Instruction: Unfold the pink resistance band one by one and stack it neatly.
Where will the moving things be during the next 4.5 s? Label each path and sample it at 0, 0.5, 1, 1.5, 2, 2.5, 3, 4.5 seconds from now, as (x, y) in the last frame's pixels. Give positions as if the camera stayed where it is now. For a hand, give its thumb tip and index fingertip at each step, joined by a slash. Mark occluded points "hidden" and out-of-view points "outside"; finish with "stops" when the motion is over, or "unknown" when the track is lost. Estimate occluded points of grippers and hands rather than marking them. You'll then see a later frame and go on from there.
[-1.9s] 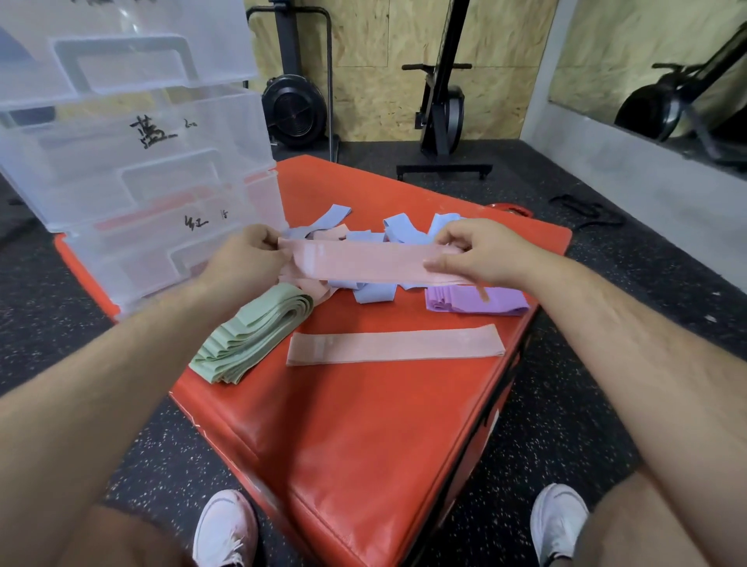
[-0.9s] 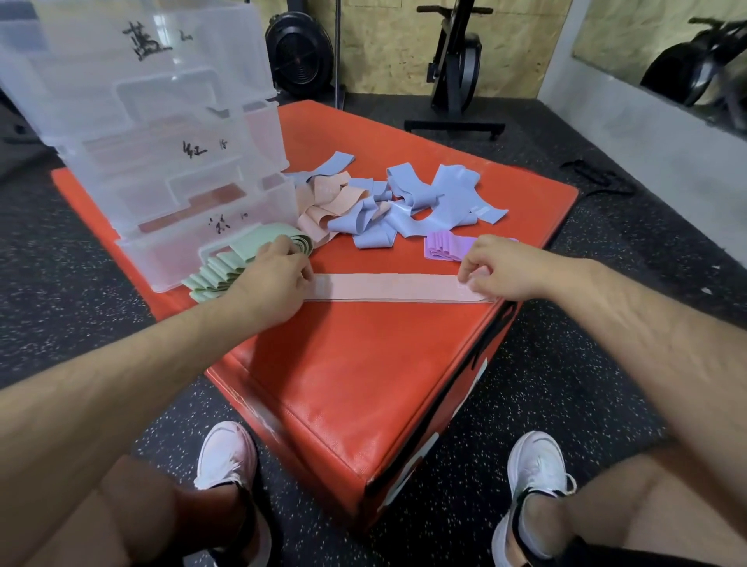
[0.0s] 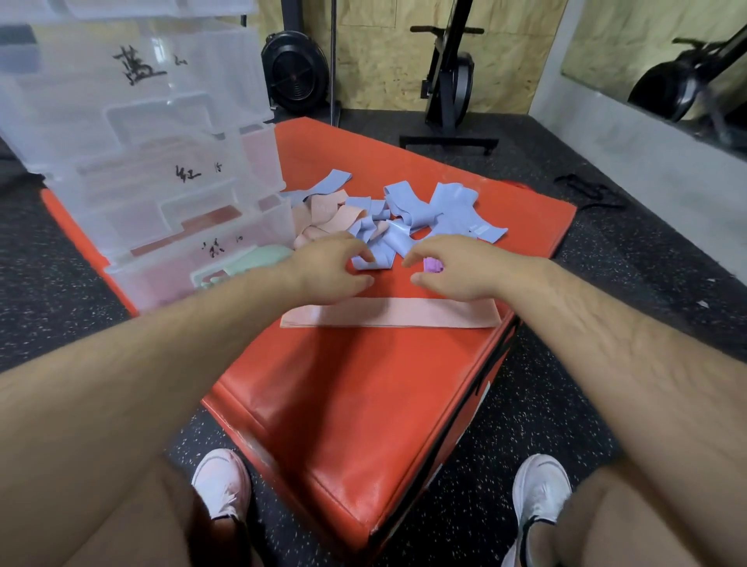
pink resistance band: (340, 219) (340, 219) (349, 212) (379, 173) (402, 183) (408, 188) (401, 213) (398, 290)
left hand: (369, 278)/(369, 259) (348, 234)/(342, 229) (351, 228)/(341, 241) (351, 148)/(376, 145) (380, 174)/(411, 150) (409, 193)/(412, 116) (393, 180)/(392, 159) (303, 228)/(296, 233)
right hand: (412, 277)/(402, 266) (381, 237)/(368, 235) (377, 235)/(363, 229) (396, 187)/(384, 162) (416, 160)/(412, 153) (424, 179)/(410, 166) (428, 205)/(406, 199) (463, 311)/(461, 306)

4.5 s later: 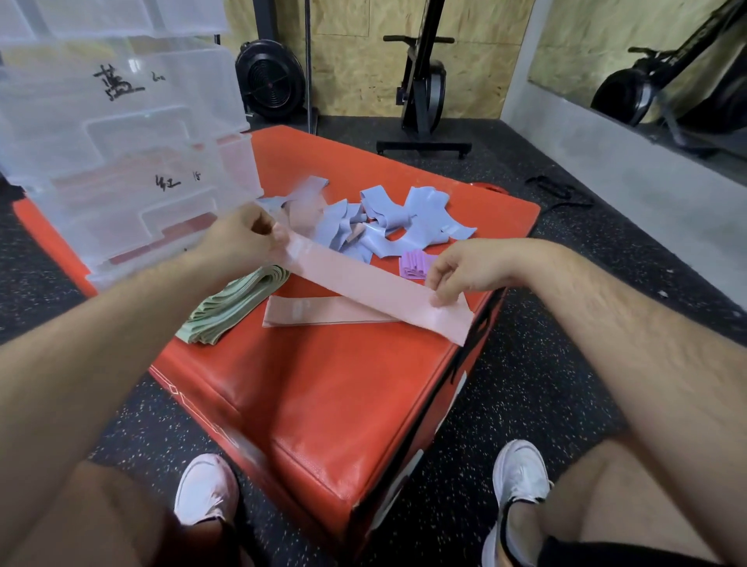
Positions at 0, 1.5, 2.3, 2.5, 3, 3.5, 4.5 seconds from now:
pink resistance band: (371, 284) (381, 306) (360, 305) stops
pink resistance band: hidden (302, 219) (302, 219) (304, 225) (304, 217) (329, 188) (384, 258)
left hand: (281, 231)/(274, 235) (323, 321)/(330, 303) (305, 245)/(301, 248) (293, 243)/(287, 246) (280, 232)/(300, 232) (323, 166)/(333, 135) (362, 157)/(359, 149)
right hand: (434, 304)/(432, 299) (443, 319)/(427, 299) (336, 253)/(329, 264) (319, 255)/(305, 264) (319, 242)/(298, 233) (360, 171)/(334, 147) (387, 215)/(377, 200)

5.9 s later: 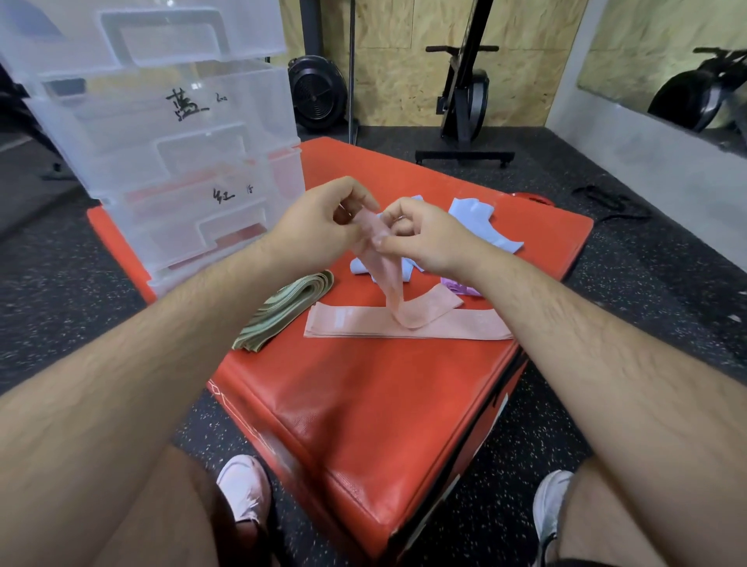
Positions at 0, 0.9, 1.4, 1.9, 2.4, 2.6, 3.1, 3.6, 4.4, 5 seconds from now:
pink resistance band: (392, 284) (415, 276) (412, 318) (418, 321) (422, 321) (411, 318) stops
pink resistance band: hidden (350, 224) (350, 224) (350, 224) (350, 224) (350, 224) (350, 224) (350, 224) (406, 187) (433, 191)
left hand: (365, 227)/(372, 211) (316, 241)/(328, 230) (322, 299)/(329, 296) (362, 335)/(366, 314) (373, 334)/(370, 317) (385, 316)/(390, 295) (399, 259)/(396, 247) (393, 250)/(393, 252) (390, 176)/(412, 150) (431, 119)/(437, 99)
right hand: (379, 244)/(383, 234) (495, 298)/(500, 285) (510, 318)/(498, 305) (502, 342)/(489, 321) (490, 333)/(482, 311) (459, 306)/(455, 299) (428, 252)/(423, 248) (412, 242)/(403, 236) (414, 205)/(403, 159) (454, 144)/(438, 110)

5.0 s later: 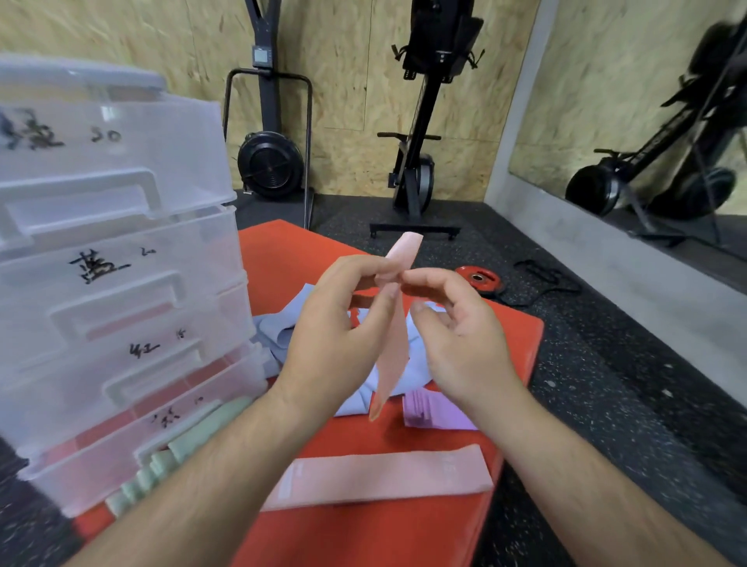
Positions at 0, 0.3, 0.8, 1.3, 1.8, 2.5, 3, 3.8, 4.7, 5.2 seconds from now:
pink resistance band: (393, 333) (402, 396) (375, 382) (380, 372) (387, 414) (376, 464) (383, 467) hidden hidden hidden
stack of pink resistance bands: hidden hidden hidden hidden hidden hidden hidden (414, 473) (437, 490) (377, 490)
left hand: (391, 287)/(397, 267) (411, 336)/(412, 312) (388, 325)/(392, 321) (352, 317)/(346, 331) (290, 394)/(315, 398) (271, 471)/(283, 466) (334, 498)/(336, 462) (418, 516)/(430, 481) (448, 466)/(454, 462) (365, 423)/(362, 436)
right hand: (416, 306)/(399, 278) (430, 348)/(406, 323) (398, 336)/(389, 325) (380, 386)/(389, 388) (459, 449)/(456, 433) (471, 460)/(464, 452) (450, 486)/(445, 457) (477, 467)/(488, 461) (487, 453)/(496, 461) (374, 461)/(389, 470)

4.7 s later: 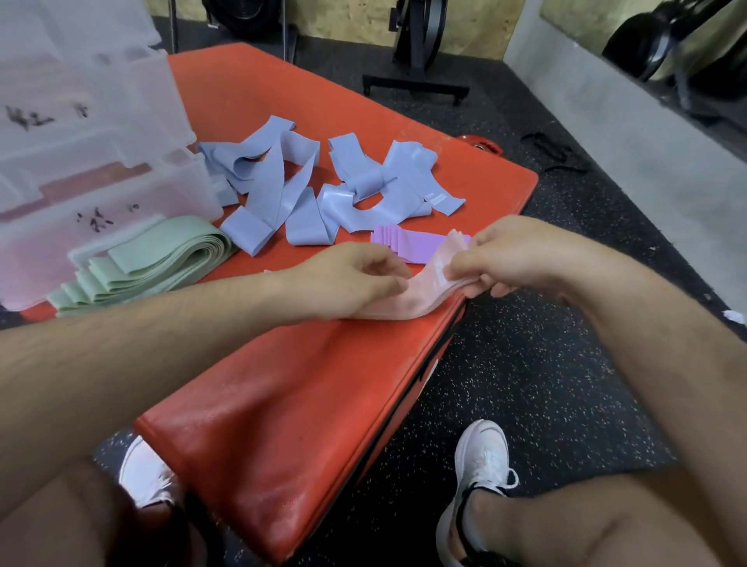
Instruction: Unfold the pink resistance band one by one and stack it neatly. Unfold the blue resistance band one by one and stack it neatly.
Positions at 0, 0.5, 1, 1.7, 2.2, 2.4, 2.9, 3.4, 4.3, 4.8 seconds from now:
stack of pink resistance bands: (391, 304) (316, 300) (278, 306) (310, 292) (405, 215) (459, 171) (477, 205) (459, 202) (444, 201) (457, 222)
blue resistance band: (394, 202) (394, 202) (394, 202) (394, 202) (394, 202) (394, 202) (394, 202) (394, 202) (403, 122) (389, 13)
left hand: (404, 282)/(412, 280) (319, 236)/(317, 251) (275, 258)/(274, 248) (285, 283)/(277, 273) (356, 240)/(353, 238) (388, 182)/(391, 178) (423, 197)/(428, 193) (387, 190)/(400, 185) (374, 86)/(373, 99) outside
right hand: (448, 271)/(455, 278) (327, 272)/(342, 282) (287, 288)/(297, 297) (350, 292)/(362, 293) (449, 208)/(428, 203) (488, 181)/(481, 161) (498, 214)/(494, 201) (447, 199)/(427, 201) (435, 198)/(417, 195) (406, 94)/(385, 48)

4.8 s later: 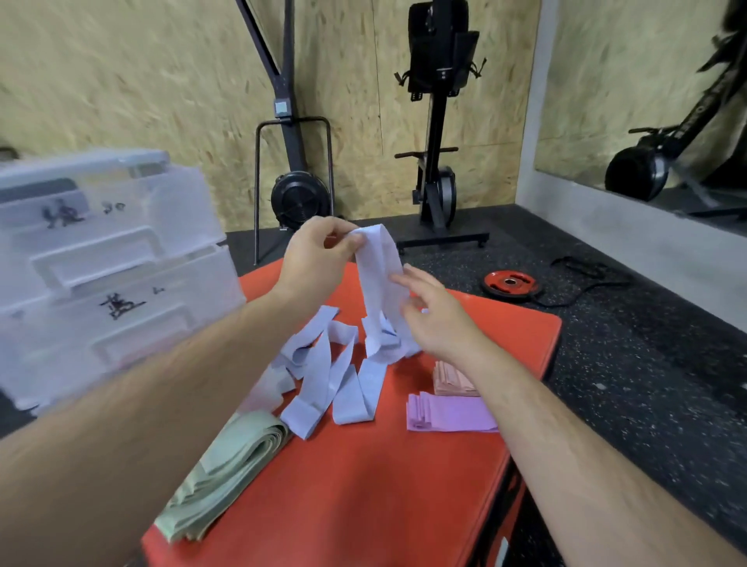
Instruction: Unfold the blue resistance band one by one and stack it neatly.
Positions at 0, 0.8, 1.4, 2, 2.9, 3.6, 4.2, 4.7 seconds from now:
blue resistance band: (379, 286) (306, 459) (331, 459) (345, 463) (372, 495) (376, 484) (368, 482) (368, 482)
left hand: (357, 233)/(363, 239) (317, 378)/(321, 361) (337, 374)/(338, 350) (328, 382)/(321, 388) (279, 472)/(263, 459) (290, 487)/(290, 489) (310, 411)/(317, 387) (311, 389)/(322, 389)
right hand: (410, 303)/(390, 276) (344, 384)/(337, 371) (350, 384)/(342, 365) (328, 408)/(326, 410) (463, 466)/(459, 442) (454, 473)/(452, 461) (342, 407)/(335, 395) (346, 403)/(339, 389)

